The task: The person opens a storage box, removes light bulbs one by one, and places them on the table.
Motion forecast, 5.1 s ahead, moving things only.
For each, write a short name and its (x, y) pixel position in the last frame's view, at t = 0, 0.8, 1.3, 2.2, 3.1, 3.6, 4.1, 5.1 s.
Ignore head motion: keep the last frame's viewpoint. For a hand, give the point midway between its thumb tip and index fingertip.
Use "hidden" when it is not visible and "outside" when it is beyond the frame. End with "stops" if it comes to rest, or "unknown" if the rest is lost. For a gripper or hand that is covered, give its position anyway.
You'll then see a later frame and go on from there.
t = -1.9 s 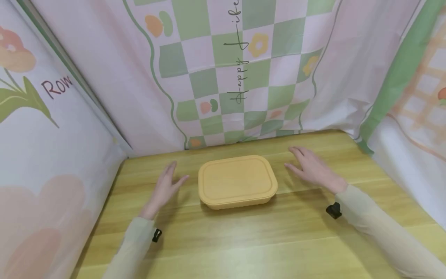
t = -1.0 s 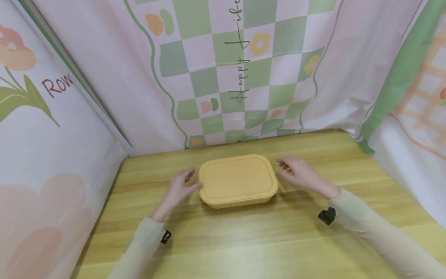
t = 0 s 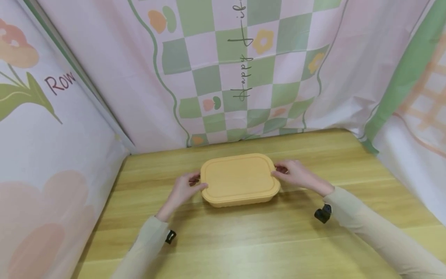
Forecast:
yellow plastic box lid: (240, 177) (240, 177) (240, 176) (239, 175) (236, 173) (228, 177) (214, 179) (189, 186)
left hand: (216, 179) (216, 179) (216, 178) (215, 177) (210, 173) (201, 176) (188, 176) (162, 185)
right hand: (281, 173) (282, 174) (284, 173) (281, 168) (279, 166) (272, 175) (259, 179) (234, 179)

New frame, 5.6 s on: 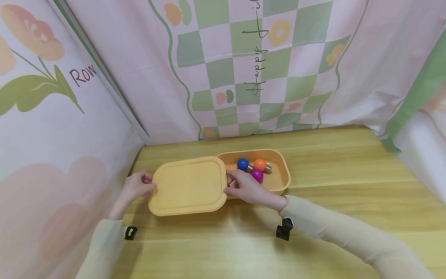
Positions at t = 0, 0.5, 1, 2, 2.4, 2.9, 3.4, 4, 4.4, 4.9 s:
yellow plastic box lid: (188, 186) (177, 192) (171, 200) (169, 208) (170, 209) stops
left hand: (163, 184) (153, 189) (147, 197) (146, 203) (148, 203) (149, 202) (150, 203) (147, 208) (147, 201) (171, 184)
right hand: (233, 186) (223, 194) (217, 203) (213, 213) (214, 213) (211, 212) (210, 209) (212, 210) (213, 213) (221, 210)

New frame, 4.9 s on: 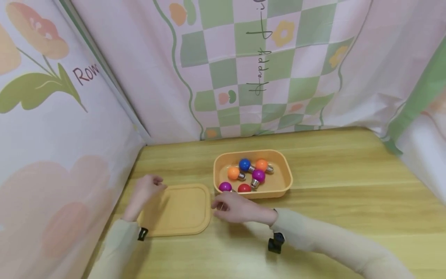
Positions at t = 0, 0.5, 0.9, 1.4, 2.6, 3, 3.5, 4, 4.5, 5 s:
left hand: (173, 184) (196, 177) (213, 179) (224, 178) stops
right hand: (223, 211) (236, 194) (251, 180) (266, 168) (275, 163) (274, 164) (273, 166) (272, 167) (272, 168) (273, 163)

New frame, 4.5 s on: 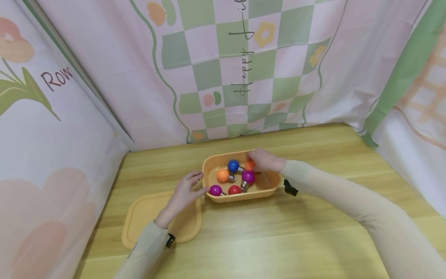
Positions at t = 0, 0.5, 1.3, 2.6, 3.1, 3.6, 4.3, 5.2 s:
orange light bulb: (250, 166) (252, 161) (256, 157) (278, 151) (287, 153) (291, 155) (292, 159) (292, 160)
right hand: (260, 168) (261, 163) (265, 158) (287, 152) (298, 154) (301, 156) stops

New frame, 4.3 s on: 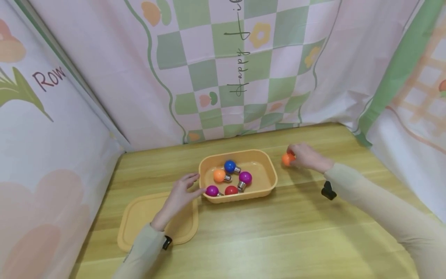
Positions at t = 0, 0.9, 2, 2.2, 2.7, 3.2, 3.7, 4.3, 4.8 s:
right hand: (297, 159) (296, 159) (298, 160) (299, 161) (300, 163) (301, 165) stops

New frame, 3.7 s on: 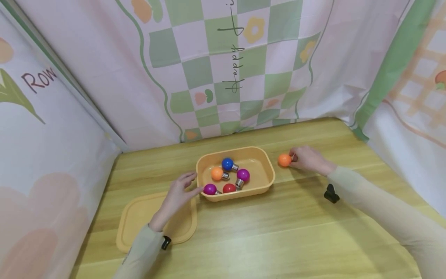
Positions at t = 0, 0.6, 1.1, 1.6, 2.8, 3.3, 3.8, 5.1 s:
right hand: (299, 161) (299, 161) (299, 163) (300, 162) (300, 162) (301, 163) (301, 164) (290, 155)

